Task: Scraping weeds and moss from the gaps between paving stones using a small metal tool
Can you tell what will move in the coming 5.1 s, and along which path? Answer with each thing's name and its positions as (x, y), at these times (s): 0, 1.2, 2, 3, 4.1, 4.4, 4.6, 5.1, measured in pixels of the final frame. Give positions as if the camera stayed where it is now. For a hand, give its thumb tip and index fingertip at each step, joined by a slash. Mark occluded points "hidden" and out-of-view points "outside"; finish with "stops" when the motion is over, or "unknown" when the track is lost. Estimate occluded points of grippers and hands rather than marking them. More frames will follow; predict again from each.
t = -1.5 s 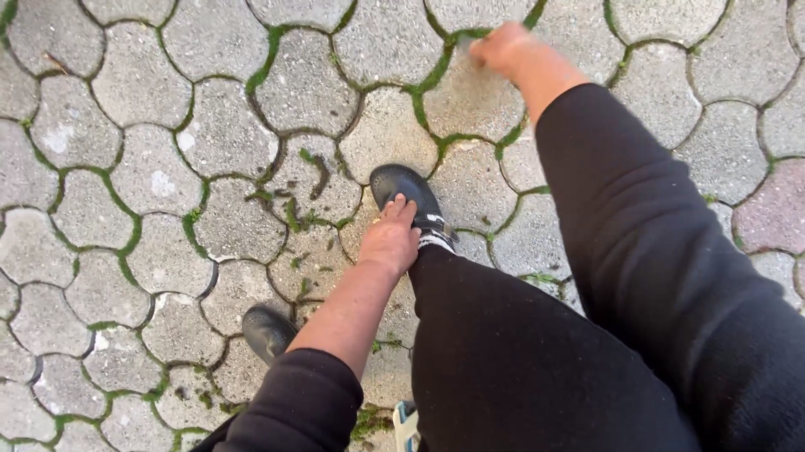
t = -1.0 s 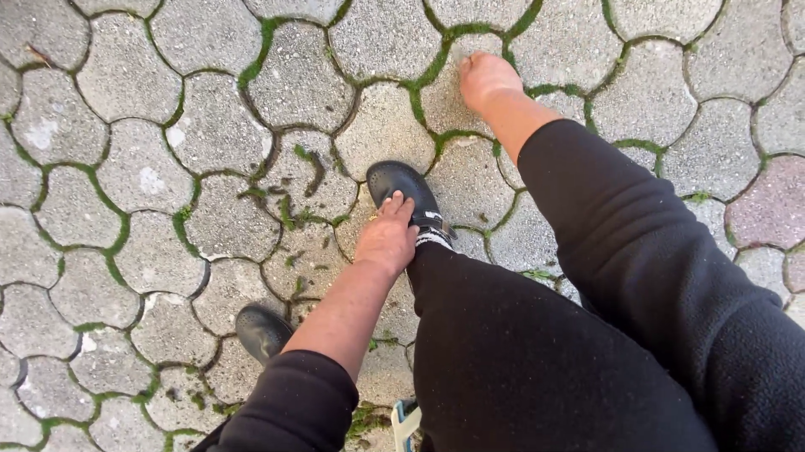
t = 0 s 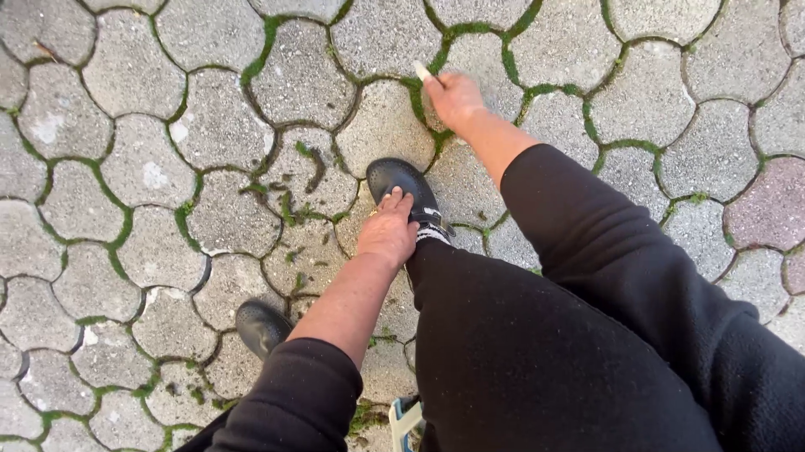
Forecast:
metal table knife: (425, 75) hidden (442, 79) hidden (462, 94) (506, 67) (503, 60) (510, 74)
right hand: (429, 85)/(428, 88) (430, 54)/(448, 89) (448, 81)/(444, 100) (449, 59)/(462, 87) (410, 116)/(428, 115) (430, 69)/(477, 73) (434, 63)/(476, 78) (437, 55)/(472, 81)

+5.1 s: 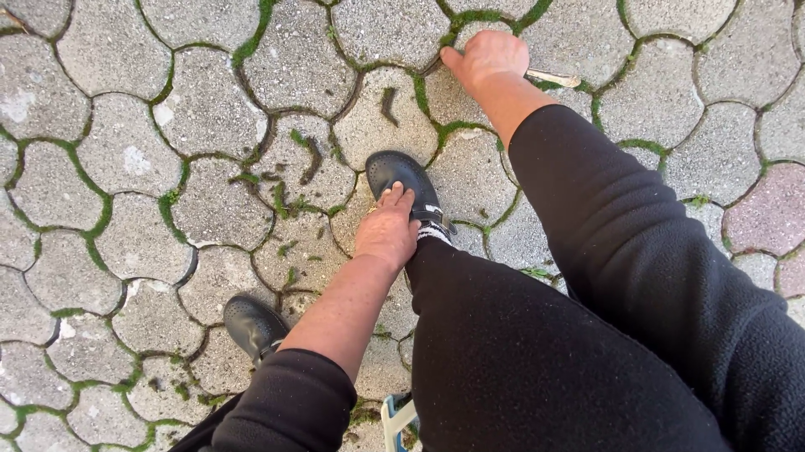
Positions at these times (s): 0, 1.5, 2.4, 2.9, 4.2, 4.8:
metal table knife: (516, 70) hidden (482, 43) (475, 89) hidden (479, 75)
right hand: (440, 47)/(476, 76) (459, 107)/(433, 95) (414, 87)/(450, 85) (414, 108)/(451, 82) (450, 94)/(436, 90) (411, 87)/(453, 77)

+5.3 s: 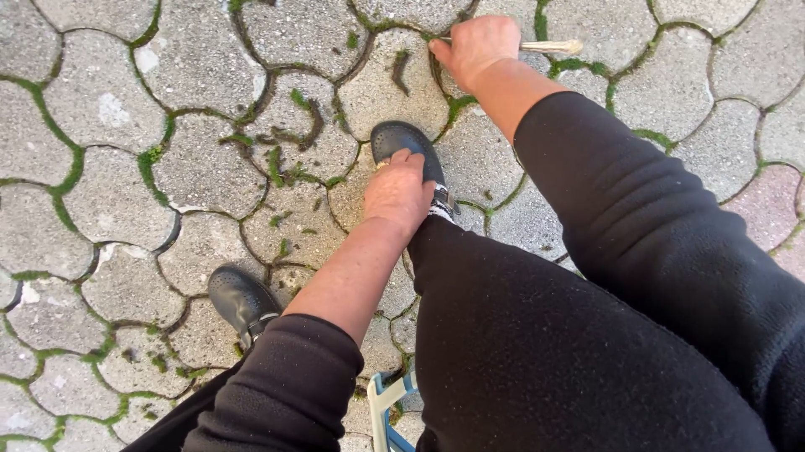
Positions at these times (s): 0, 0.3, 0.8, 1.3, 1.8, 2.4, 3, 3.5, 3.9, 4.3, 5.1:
metal table knife: (506, 45) (477, 37) (414, 18) (505, 14) (523, 7) (513, 170) (490, 167) (491, 168) hidden hidden hidden
left hand: (431, 186)/(418, 173) (429, 189)/(414, 164) (431, 194)/(412, 171) (434, 197)/(414, 170) (435, 195)/(414, 168) (435, 199)/(416, 161) (437, 201)/(420, 164) (437, 199)/(420, 158) (433, 198)/(416, 158) stops
right hand: (430, 40)/(466, 52) (454, 56)/(448, 50) (418, 27)/(432, 29) (431, 52)/(479, 41) (430, 43)/(484, 50) (502, 144)/(507, 147) (487, 158)/(487, 152) (470, 126)/(479, 128) (451, 131)/(461, 143) (451, 139)/(452, 156) (462, 114)/(479, 133)

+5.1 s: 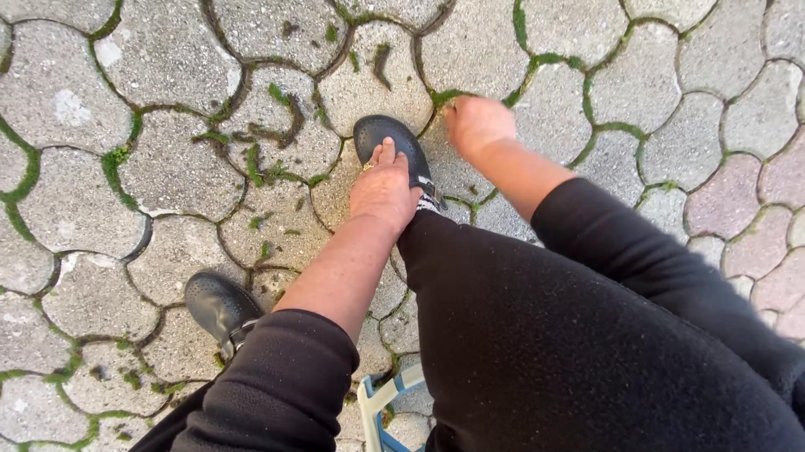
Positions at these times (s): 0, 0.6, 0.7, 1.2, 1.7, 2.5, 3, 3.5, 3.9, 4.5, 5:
metal table knife: hidden (511, 161) (508, 149) (512, 95) (526, 97) (505, 102) (510, 91) (511, 109) (516, 84) (471, 174) (483, 146)
right hand: (445, 110)/(463, 129) (441, 109)/(452, 119) (443, 107)/(456, 116) (468, 104)/(451, 85) (436, 106)/(474, 113) (424, 121)/(463, 132) (427, 105)/(466, 92) (423, 86)/(458, 110) (428, 62)/(453, 87) (459, 128)/(463, 124) (446, 106)/(449, 122)

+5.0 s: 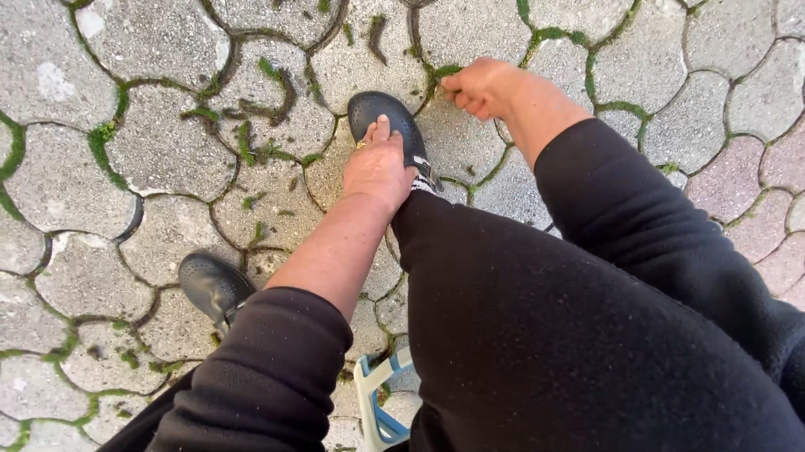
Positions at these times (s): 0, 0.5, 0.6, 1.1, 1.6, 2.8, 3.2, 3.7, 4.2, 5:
metal table knife: (479, 127) (496, 91) (482, 94) (412, 112) hidden hidden (522, 88) (512, 51) (581, 122) (592, 104)
small green moss clump: (445, 72) (482, 60) stops
right hand: (441, 84)/(443, 102) (495, 71)/(503, 80) (551, 89)/(552, 81) (423, 117)/(432, 127) (559, 67)/(554, 63) (490, 100)/(482, 113) (515, 89)/(525, 108) (507, 76)/(509, 73) (511, 102)/(522, 108) (500, 111)/(519, 118)

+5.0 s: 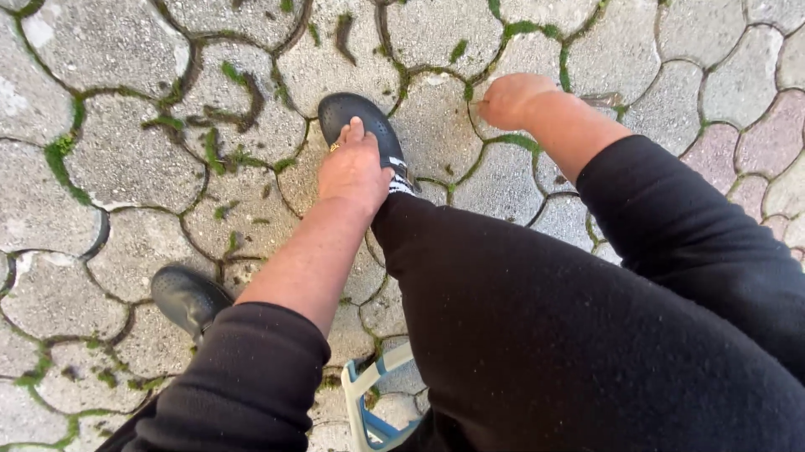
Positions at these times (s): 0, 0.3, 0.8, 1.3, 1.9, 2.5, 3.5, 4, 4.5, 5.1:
metal table knife: (566, 100) (565, 92) (492, 75) (484, 92) (551, 68) (524, 112) (531, 71) (536, 42) (532, 2) hidden
right hand: (475, 110)/(495, 116) (470, 109)/(499, 116) (486, 79)/(496, 109) (462, 93)/(485, 112) (552, 100)/(536, 67) (524, 91)/(530, 77) (538, 84)/(535, 79) (516, 36)/(516, 67) (512, 22)/(521, 16) (521, 72)/(523, 80)

